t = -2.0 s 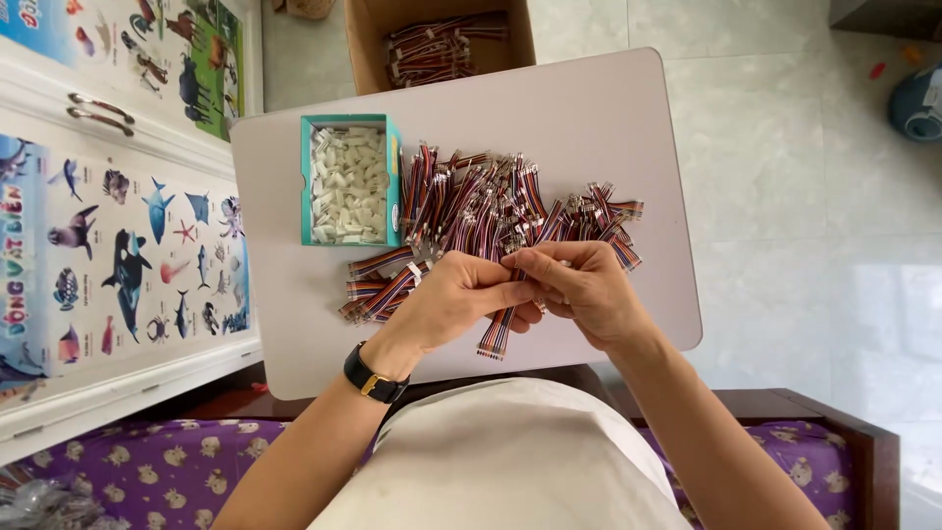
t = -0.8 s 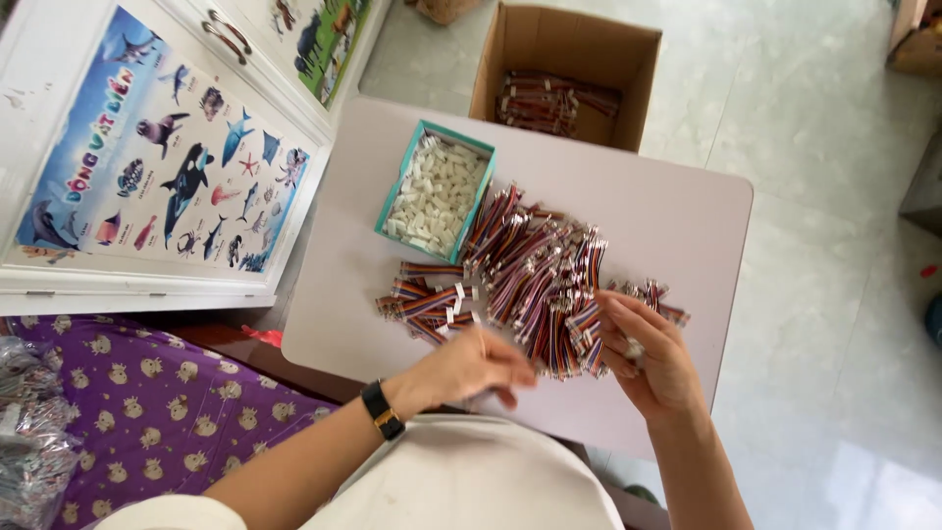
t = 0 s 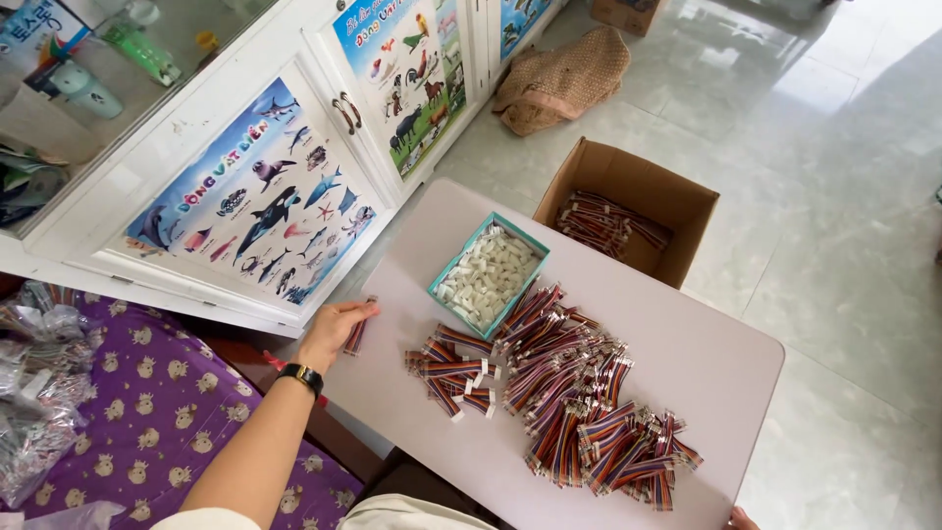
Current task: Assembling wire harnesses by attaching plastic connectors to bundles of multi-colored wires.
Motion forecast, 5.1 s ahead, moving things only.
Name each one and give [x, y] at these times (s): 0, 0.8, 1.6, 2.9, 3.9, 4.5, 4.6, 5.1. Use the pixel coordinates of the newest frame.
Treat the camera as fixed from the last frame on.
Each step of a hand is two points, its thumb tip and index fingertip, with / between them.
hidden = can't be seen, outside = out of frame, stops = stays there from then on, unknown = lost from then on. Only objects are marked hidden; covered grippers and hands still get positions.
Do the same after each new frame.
pale pink folding table: [548, 358] [553, 369] [536, 398] [474, 349] stops
multi-colored ribbon cable: [358, 327] [357, 328] [342, 338] [445, 421] [447, 399] [449, 390] [434, 388] [418, 400]
small white plastic connector: hidden hidden hidden [514, 418] [496, 392] [500, 373] [500, 382] [492, 399]
handful of white connectors: hidden hidden hidden [547, 471] [525, 442] [535, 426] hidden hidden
left hand: [372, 310]/[375, 308] [371, 311]/[370, 310] [356, 318]/[355, 317] [470, 433]/[480, 435] [464, 392]/[469, 397] [461, 375]/[474, 384] [457, 390]/[468, 398] [450, 403]/[451, 415]

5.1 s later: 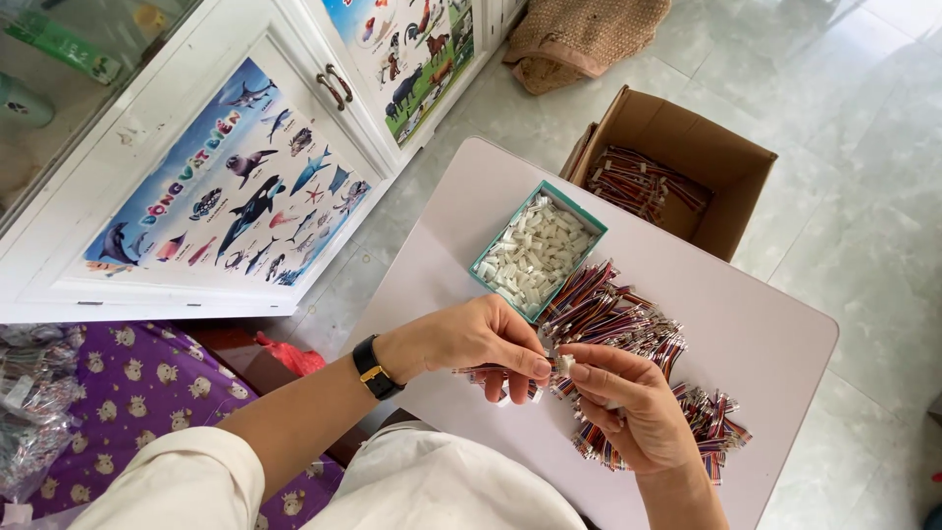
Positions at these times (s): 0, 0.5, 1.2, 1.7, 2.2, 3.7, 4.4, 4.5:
multi-colored ribbon cable: [506, 368] [514, 360] [514, 359] [513, 361] [523, 359] [539, 344] stops
small white plastic connector: [567, 364] [566, 358] [566, 363] [566, 363] [569, 363] [579, 334] [569, 337] [569, 341]
left hand: [542, 371]/[540, 382] [546, 374]/[541, 383] [548, 365]/[540, 376] [546, 375]/[544, 380] [551, 371]/[556, 371] [568, 329]/[564, 353] [553, 345]/[552, 359] [552, 346]/[552, 362]
right hand: [583, 372]/[569, 348] [580, 364]/[568, 344] [579, 367]/[569, 348] [574, 371]/[568, 347] [579, 371]/[574, 348] [581, 344]/[584, 329] [570, 346]/[570, 332] [569, 347]/[570, 333]

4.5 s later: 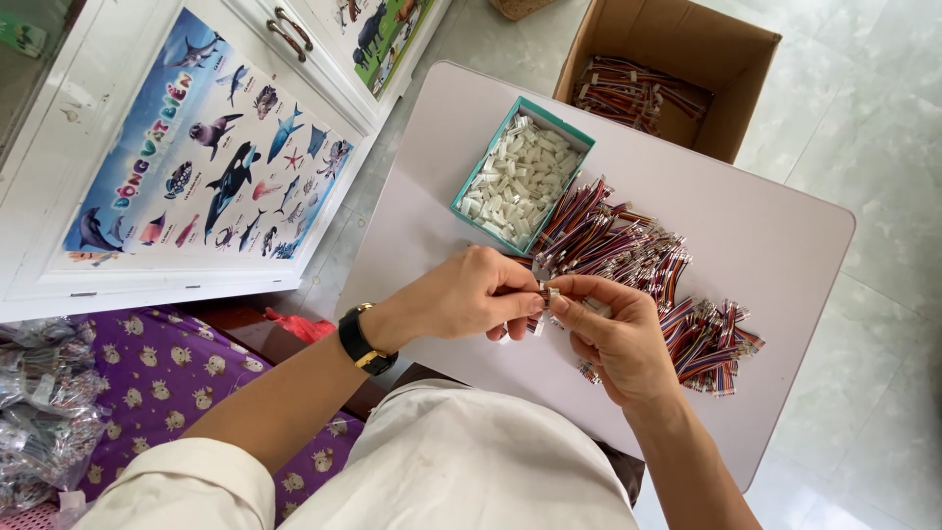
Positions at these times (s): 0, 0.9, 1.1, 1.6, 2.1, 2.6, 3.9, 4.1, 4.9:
multi-colored ribbon cable: hidden hidden hidden [588, 313] [597, 290] [534, 307] [489, 308] [490, 306] [472, 311]
small white plastic connector: [552, 296] [540, 314] hidden hidden hidden hidden hidden hidden hidden
handful of white connectors: [596, 308] [692, 330] hidden hidden hidden hidden [567, 309] [567, 319] [587, 327]
left hand: [531, 304]/[532, 320] [539, 303]/[532, 293] [567, 321]/[546, 309] [605, 326]/[578, 330] [582, 337]/[606, 319] [551, 291]/[576, 289] [514, 299]/[524, 309] [509, 300]/[523, 305] [507, 310]/[510, 325]
right hand: [551, 302]/[552, 287] [695, 283]/[668, 276] [628, 315]/[611, 316] [594, 350]/[574, 344] [592, 335]/[577, 345] [578, 338]/[564, 341] [557, 262]/[526, 258] [542, 283]/[537, 278] [553, 298]/[537, 280]

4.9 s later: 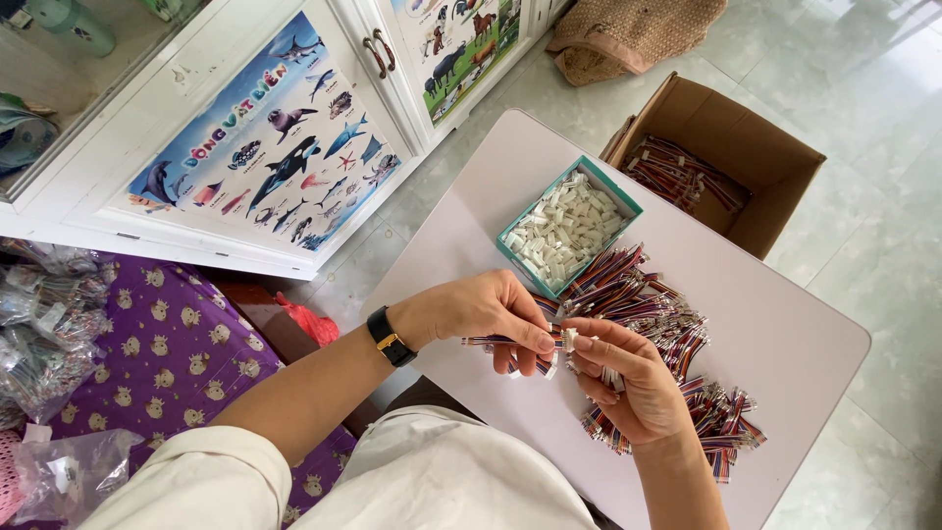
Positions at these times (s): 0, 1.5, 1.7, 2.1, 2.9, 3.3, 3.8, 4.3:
multi-colored ribbon cable: [512, 340] [507, 345] [510, 348] [510, 349] [529, 327] [534, 327] [535, 334] [552, 363]
small white plastic connector: [570, 339] [566, 349] [568, 346] [568, 352] [571, 328] [574, 325] [569, 330] [607, 358]
handful of white connectors: [612, 378] [599, 356] hidden hidden hidden hidden hidden [632, 380]
left hand: [548, 347]/[545, 361] [540, 355]/[541, 368] [543, 358]/[543, 368] [542, 363]/[541, 373] [560, 334]/[562, 340] [563, 333]/[569, 338] [565, 345]/[568, 354] [569, 371]/[578, 379]
right hand: [584, 344]/[570, 323] [575, 352]/[567, 337] [577, 348]/[566, 332] [575, 354]/[566, 337] [583, 337]/[578, 324] [586, 327]/[582, 322] [586, 327]/[578, 322] [620, 353]/[592, 324]

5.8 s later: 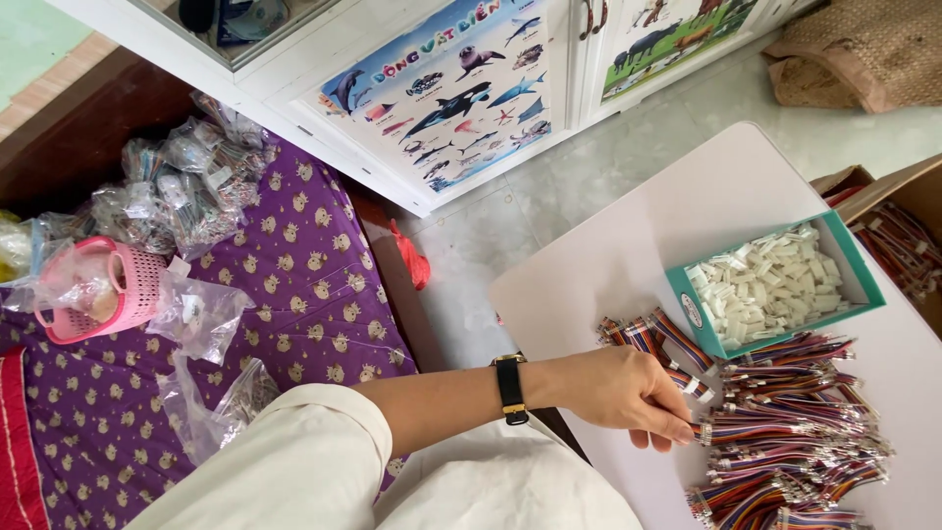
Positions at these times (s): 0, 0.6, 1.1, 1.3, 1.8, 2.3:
multi-colored ribbon cable: [648, 425] [624, 403] [619, 398] [622, 397] [635, 410] [635, 411]
left hand: [684, 445]/[677, 450] [666, 426]/[653, 433] [668, 421]/[659, 431] [669, 422]/[655, 431] [677, 431]/[661, 440] [677, 432]/[662, 441]
right hand: [819, 443]/[795, 413] [706, 422]/[690, 397] [698, 422]/[687, 401] [697, 422]/[685, 400] [697, 428]/[685, 406] [695, 437]/[687, 412]

